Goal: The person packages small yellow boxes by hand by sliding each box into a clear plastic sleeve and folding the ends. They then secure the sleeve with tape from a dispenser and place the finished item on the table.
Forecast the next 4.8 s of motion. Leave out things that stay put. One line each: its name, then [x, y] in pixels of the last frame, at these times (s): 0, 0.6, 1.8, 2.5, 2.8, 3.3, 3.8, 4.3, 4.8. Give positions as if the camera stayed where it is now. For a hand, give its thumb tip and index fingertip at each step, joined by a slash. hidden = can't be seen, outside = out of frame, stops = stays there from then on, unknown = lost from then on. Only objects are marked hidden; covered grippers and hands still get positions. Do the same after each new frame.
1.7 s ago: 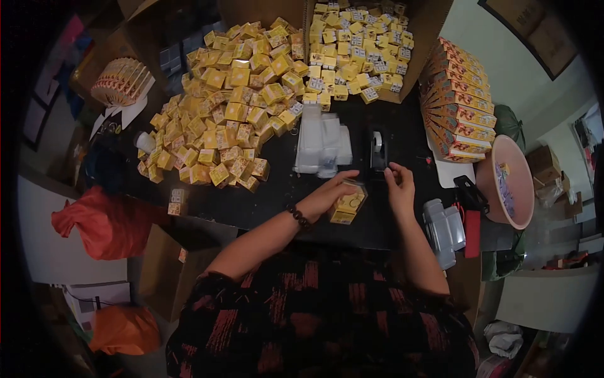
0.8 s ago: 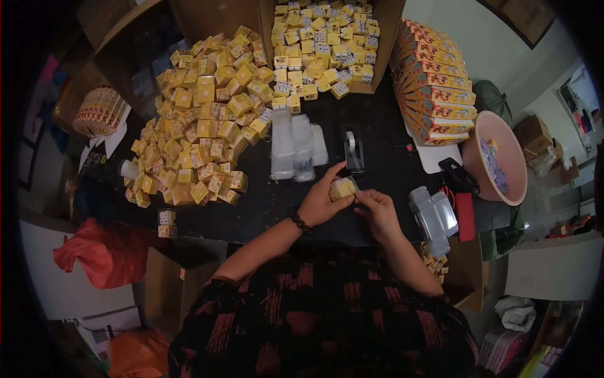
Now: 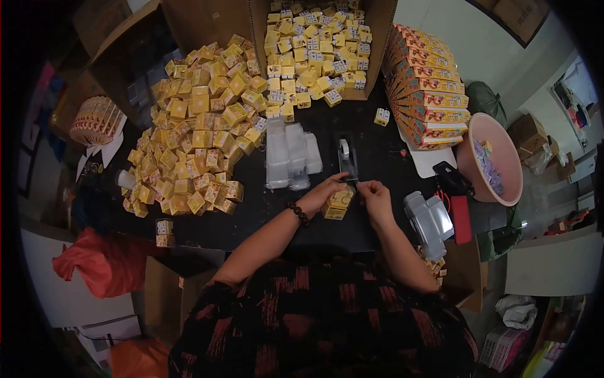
clear sleeve pack filled with yellow boxes: [338, 202] [315, 202] [253, 232] [173, 233] stops
clear plastic sleeve: hidden hidden hidden [290, 156] [284, 162] [281, 230] [291, 242] [286, 259] [290, 251]
small yellow box with white patterned top: [382, 116] [382, 116] [382, 116] [382, 116] [382, 116] [382, 116] [382, 116] [382, 116] [339, 121]
left hand: [344, 184]/[347, 176] [285, 185]/[315, 187] [231, 225]/[254, 218] [179, 230]/[163, 227] [183, 223]/[166, 217] [276, 238]/[270, 232] [284, 261]/[276, 256] [281, 275]/[289, 269] [276, 263]/[290, 248]
right hand: [358, 184]/[357, 185] [329, 215]/[334, 223] [261, 251]/[256, 240] [295, 145]/[307, 136] [289, 159]/[290, 155] [290, 230]/[282, 223] [299, 254]/[291, 246] [337, 146]/[339, 136] [335, 110]/[342, 97]

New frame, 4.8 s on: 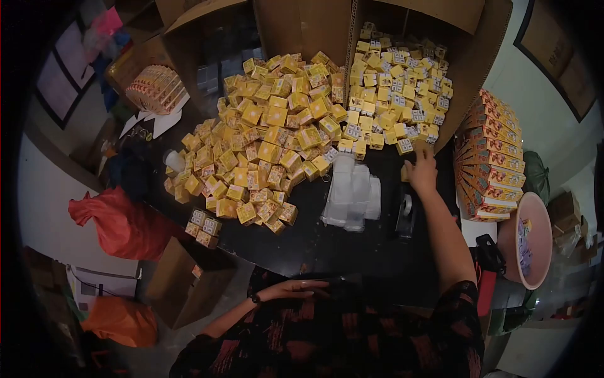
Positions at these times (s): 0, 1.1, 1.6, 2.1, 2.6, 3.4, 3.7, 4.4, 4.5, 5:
clear plastic sleeve: [326, 286] [309, 235] [311, 249] [313, 249] [328, 261] [326, 263] [325, 264] [287, 281] [281, 290] [307, 247]
yellow box: hidden [332, 269] [348, 238] [341, 243] [328, 264] [325, 267] [324, 266] [272, 277] [276, 274] [300, 258]
small yellow box with white patterned top: [407, 173] [384, 174] [384, 174] [384, 174] [384, 174] [384, 174] [384, 174] [384, 163] [386, 157] [352, 253]
left hand: [311, 295]/[328, 285] [341, 288]/[319, 221] [319, 279]/[320, 242] [321, 273]/[325, 242] [324, 280]/[323, 256] [328, 276]/[316, 247] [325, 274]/[326, 249] [274, 286]/[278, 264] [267, 298]/[279, 276] [314, 268]/[300, 227]
right hand: [405, 162]/[415, 150] [344, 273]/[336, 250] [354, 254]/[360, 219] [350, 257]/[352, 228] [338, 272]/[340, 245] [336, 263]/[333, 255] [336, 264]/[330, 256] [382, 169]/[381, 156] [386, 159]/[385, 149] [368, 249]/[352, 228]

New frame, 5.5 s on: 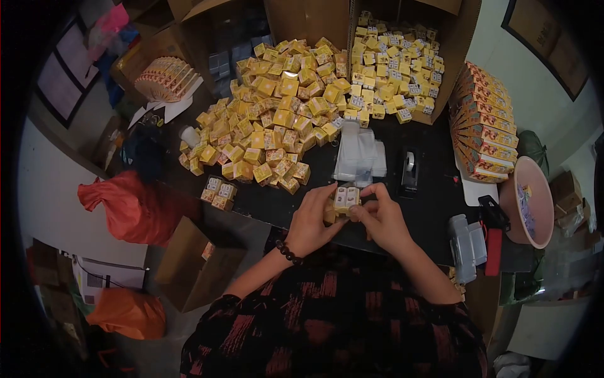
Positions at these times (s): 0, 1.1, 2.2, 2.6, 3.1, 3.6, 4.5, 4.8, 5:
clear plastic sleeve: [342, 204] [340, 230] [345, 226] [380, 207] [395, 202] [395, 196] stops
yellow box: [334, 213] [338, 244] [342, 236] [376, 214] [391, 209] [393, 197] [392, 206] [394, 203] [397, 205]
small yellow box with white patterned top: [346, 199] [343, 226] [347, 221] [384, 201] [398, 199] [396, 193] [397, 195] [395, 188] [395, 188]
left hand: [342, 220]/[336, 183] [339, 211]/[358, 216] [349, 232]/[356, 212] [386, 199]/[392, 189] [404, 191]/[407, 185] [397, 207]/[400, 175] [399, 183]/[406, 185] [392, 175]/[403, 182] [382, 171]/[401, 178]
right hand: [354, 210]/[364, 197] [353, 227]/[349, 214] [357, 216]/[351, 210] [411, 193]/[412, 188] [412, 197]/[411, 199] [416, 207]/[412, 207] [416, 186]/[414, 188] [412, 204]/[410, 207] [405, 212]/[402, 218]

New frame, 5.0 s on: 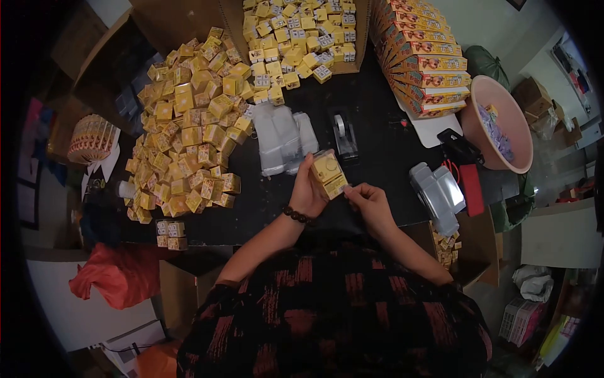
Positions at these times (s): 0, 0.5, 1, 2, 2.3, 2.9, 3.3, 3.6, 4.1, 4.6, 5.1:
clear plastic sleeve: [329, 175] [254, 216] [182, 236] stops
yellow box: [335, 186] [256, 229] [225, 237] [182, 247] stops
small yellow box with white patterned top: [327, 168] [253, 206] [182, 232] stops
clear plastic sleeve: hidden hidden [287, 140] [275, 230] [269, 244] [246, 226] [201, 186] [230, 190] [238, 199] [244, 199] [246, 193]
yellow box: hidden hidden hidden hidden [238, 90] [235, 95] [230, 189] [279, 167] [272, 176] [277, 172] [265, 174]
left hand: [306, 154]/[332, 152] [239, 209]/[241, 197] [185, 229]/[165, 222] [277, 250]/[274, 246] [265, 255]/[273, 247] [231, 227]/[236, 210] [228, 206]/[189, 174] [266, 216]/[228, 172] [252, 211]/[251, 202] [257, 211]/[253, 202] [259, 214]/[257, 202]
right hand: [348, 189]/[347, 197] [311, 216]/[319, 216] [288, 128]/[300, 116] [293, 248]/[285, 231] [243, 106]/[233, 85] [246, 98]/[230, 86] [231, 183]/[220, 159] [282, 178]/[278, 149] [280, 186]/[275, 157] [288, 180]/[280, 155] [277, 189]/[277, 152]

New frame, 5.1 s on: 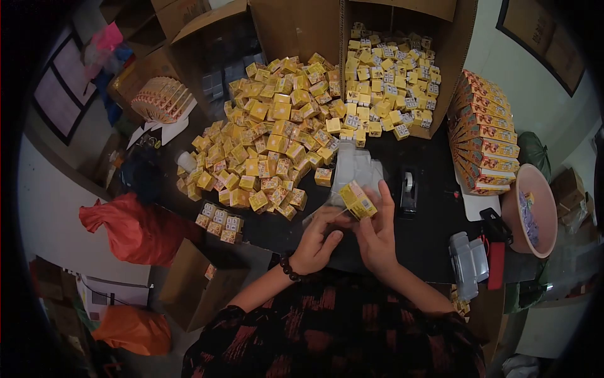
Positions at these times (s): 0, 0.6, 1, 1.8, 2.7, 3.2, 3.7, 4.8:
clear plastic sleeve: [335, 210] [343, 234] [344, 234] [320, 241] [355, 214] [352, 221] [353, 242] [348, 248]
yellow box: [358, 200] [344, 236] [344, 236] [316, 235] [351, 221] [346, 233] [348, 249] [345, 260]
small yellow box with white patterned top: [401, 131] [401, 131] [401, 131] [401, 129] [393, 201] [354, 225] [356, 241] [347, 242]
left hand: [339, 231]/[341, 220] [339, 245]/[339, 219] [345, 248]/[333, 218] [310, 243]/[304, 233] [357, 227]/[349, 195] [349, 236]/[344, 203] [359, 262]/[361, 222] [351, 250]/[362, 231]
right hand: [363, 215]/[372, 187] [351, 239]/[348, 223] [353, 231]/[350, 223] [405, 143]/[401, 129] [400, 198]/[392, 185] [370, 229]/[366, 224] [362, 245]/[365, 240] [363, 241]/[367, 236]

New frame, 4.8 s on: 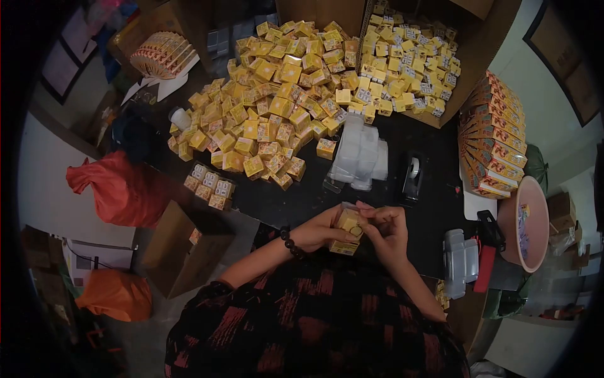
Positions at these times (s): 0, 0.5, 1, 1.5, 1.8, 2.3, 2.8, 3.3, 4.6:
clear plastic sleeve: [347, 230] [351, 236] [387, 214] [390, 214] [398, 209] [393, 210] [395, 202] [285, 201] [234, 198]
yellow box: [343, 243] [345, 247] [381, 221] [384, 220] [396, 211] [389, 217] [396, 214] [284, 212] [231, 206]
small yellow box with white patterned top: [350, 224] [357, 232] [394, 210] [397, 210] [405, 206] [400, 205] [397, 195] [285, 195] [237, 192]
left hand: [351, 232]/[364, 213] [353, 245]/[367, 222] [397, 202]/[402, 192] [400, 204]/[405, 193] [402, 216]/[409, 188] [403, 193]/[407, 192] [387, 178]/[403, 187] [286, 198]/[281, 188] [326, 242]/[323, 239]
right hand: [365, 224]/[370, 220] [370, 234]/[366, 225] [420, 196]/[419, 194] [414, 208]/[412, 209] [410, 220]/[406, 225] [420, 190]/[417, 192] [406, 221]/[399, 229] [367, 213]/[376, 204] [350, 247]/[328, 225]

